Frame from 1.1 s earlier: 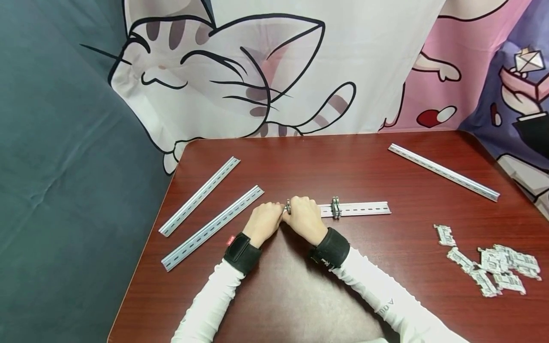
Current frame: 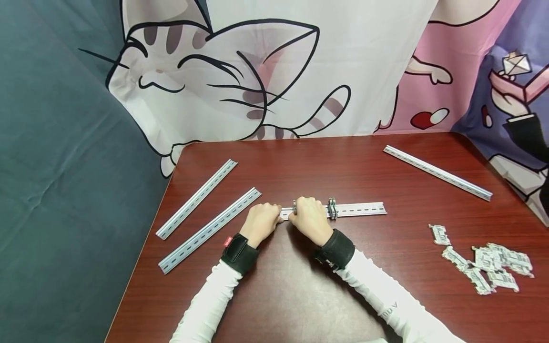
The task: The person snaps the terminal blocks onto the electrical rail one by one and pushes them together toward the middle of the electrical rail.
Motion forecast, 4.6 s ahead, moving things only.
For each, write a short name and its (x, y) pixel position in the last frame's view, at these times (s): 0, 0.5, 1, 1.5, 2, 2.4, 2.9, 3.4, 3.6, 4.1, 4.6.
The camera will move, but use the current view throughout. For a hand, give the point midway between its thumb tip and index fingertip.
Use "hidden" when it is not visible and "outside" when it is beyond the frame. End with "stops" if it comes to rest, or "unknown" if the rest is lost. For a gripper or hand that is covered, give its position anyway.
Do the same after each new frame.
gray terminal block: (295, 208) (301, 207) (308, 207) (314, 206) (319, 206) (321, 206) (323, 205) (327, 206) stops
right hand: (290, 216) (298, 215) (305, 215) (311, 215) (316, 214) (318, 215) (321, 214) (324, 214) stops

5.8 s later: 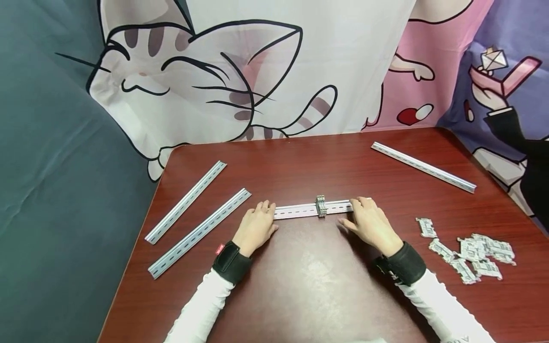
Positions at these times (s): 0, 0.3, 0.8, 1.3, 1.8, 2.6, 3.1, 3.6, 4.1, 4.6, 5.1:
slotted metal rail: (319, 209) (319, 208) (319, 201) (317, 192) (315, 182) (310, 169) (308, 159) (306, 153) stops
gray terminal block: (318, 207) (319, 206) (318, 199) (316, 189) (314, 179) (309, 166) (307, 156) (306, 151) stops
left hand: (270, 217) (282, 231) (282, 221) (281, 210) (281, 198) (277, 182) (275, 171) unknown
right hand: (338, 214) (339, 221) (338, 213) (336, 202) (332, 190) (326, 177) (323, 166) (321, 160) (321, 158) (321, 158) (273, 193)

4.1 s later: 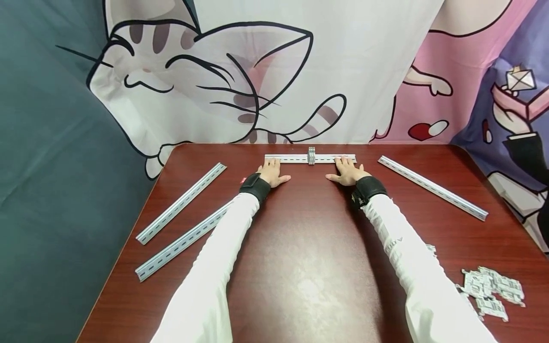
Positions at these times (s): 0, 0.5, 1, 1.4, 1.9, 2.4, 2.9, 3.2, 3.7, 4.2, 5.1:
slotted metal rail: (194, 234) (194, 234) (194, 234) (193, 233) (197, 233) (215, 229) (241, 224) (256, 221) (284, 218) (303, 213) (311, 209)
left hand: (277, 168) (272, 172) (228, 216) (192, 245) (192, 249) (211, 246) (236, 240) (249, 239) (275, 237) (292, 232) (295, 225)
right hand: (325, 167) (324, 167) (271, 201) (221, 223) (220, 226) (238, 226) (264, 226) (279, 227) (306, 228) (325, 226) (334, 221)

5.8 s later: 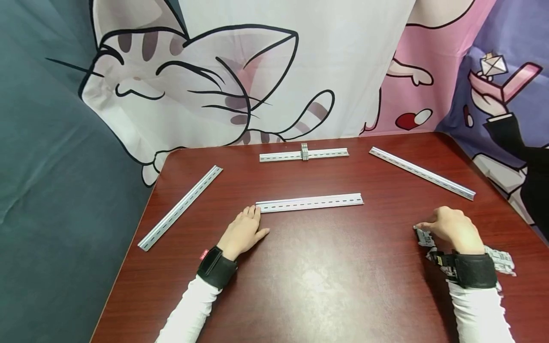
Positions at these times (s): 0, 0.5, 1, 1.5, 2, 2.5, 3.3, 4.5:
gray terminal block: (424, 236) (422, 234) (405, 226) (341, 216) (276, 210) (263, 211) (258, 210) hidden
right hand: (416, 226) (415, 238) (401, 223) (333, 211) (272, 207) (261, 206) (254, 207) (254, 206)

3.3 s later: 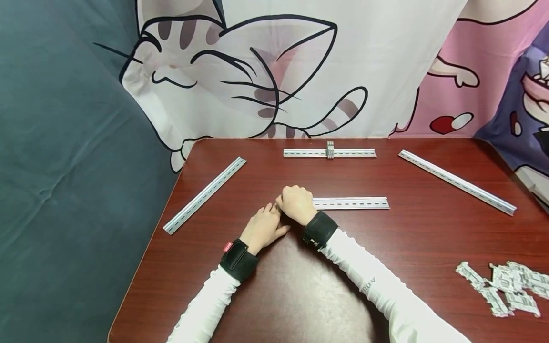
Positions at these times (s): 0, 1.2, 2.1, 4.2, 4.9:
gray terminal block: (471, 274) (471, 274) (471, 274) (449, 252) (376, 211)
right hand: (277, 202) (277, 200) (290, 200) (443, 251) (372, 214)

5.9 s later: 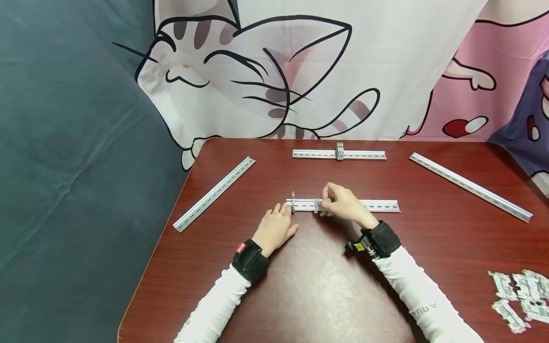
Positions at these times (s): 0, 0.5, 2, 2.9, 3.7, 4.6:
gray terminal block: (319, 205) (309, 202) hidden hidden hidden (308, 202)
right hand: (316, 202) (305, 200) (300, 205) (300, 204) (298, 202) (340, 202)

